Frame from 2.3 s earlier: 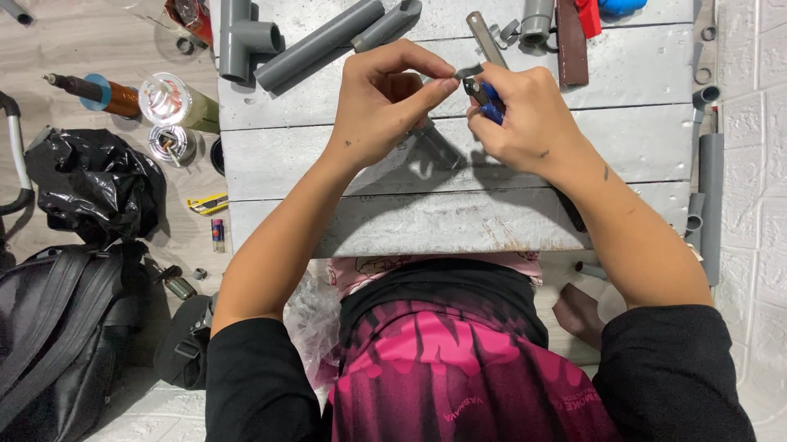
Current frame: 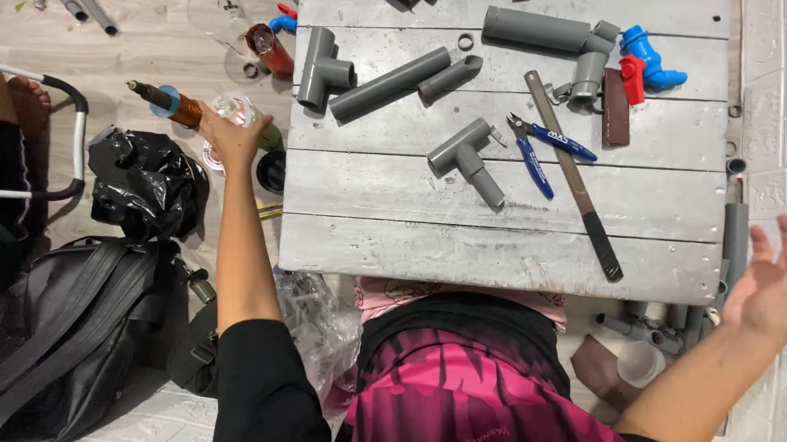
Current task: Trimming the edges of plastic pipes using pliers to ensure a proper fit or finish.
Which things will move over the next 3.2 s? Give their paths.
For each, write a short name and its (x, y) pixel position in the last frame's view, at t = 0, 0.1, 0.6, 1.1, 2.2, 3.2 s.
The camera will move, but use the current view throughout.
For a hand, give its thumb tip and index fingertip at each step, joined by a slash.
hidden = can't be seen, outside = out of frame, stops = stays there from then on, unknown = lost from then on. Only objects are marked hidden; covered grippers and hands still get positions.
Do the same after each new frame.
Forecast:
plastic cup of green drink with printed lid: (243, 120) (245, 115) (135, 174) (483, 355) (487, 355) (204, 142)
left hand: (271, 115)/(197, 103) (264, 109)/(199, 97) (164, 203)/(59, 162) (478, 416)/(524, 394) (512, 432)/(525, 385) (234, 131)/(162, 62)
right hand: outside (786, 242)/(778, 230) (734, 237)/(739, 215) (717, 231)/(724, 213) (466, 188)/(480, 141) (473, 178)/(475, 141)

